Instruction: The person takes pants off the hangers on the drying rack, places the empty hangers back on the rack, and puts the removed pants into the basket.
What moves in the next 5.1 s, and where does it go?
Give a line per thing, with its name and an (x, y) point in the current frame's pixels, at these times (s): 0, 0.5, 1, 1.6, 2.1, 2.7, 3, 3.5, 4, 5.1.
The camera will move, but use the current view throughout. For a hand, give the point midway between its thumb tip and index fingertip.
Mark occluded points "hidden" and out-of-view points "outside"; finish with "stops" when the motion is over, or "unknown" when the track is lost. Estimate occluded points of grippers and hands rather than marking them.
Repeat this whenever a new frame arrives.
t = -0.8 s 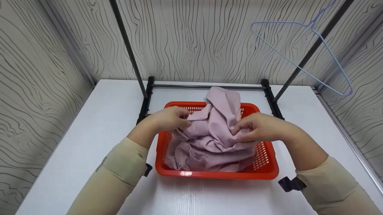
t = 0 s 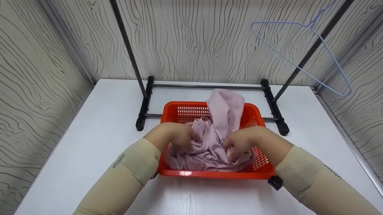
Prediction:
pink pants: (213, 139) (214, 139) (218, 138) (218, 138) (219, 137) (211, 143) (211, 152) stops
left hand: (200, 153) (198, 157) (198, 157) (199, 155) (199, 153) (193, 106) (213, 119) (209, 141) (206, 146) (200, 140)
right hand: (236, 164) (233, 146) (236, 102) (238, 109) (232, 103) (211, 140) (207, 151) (224, 150) (227, 153) (229, 161)

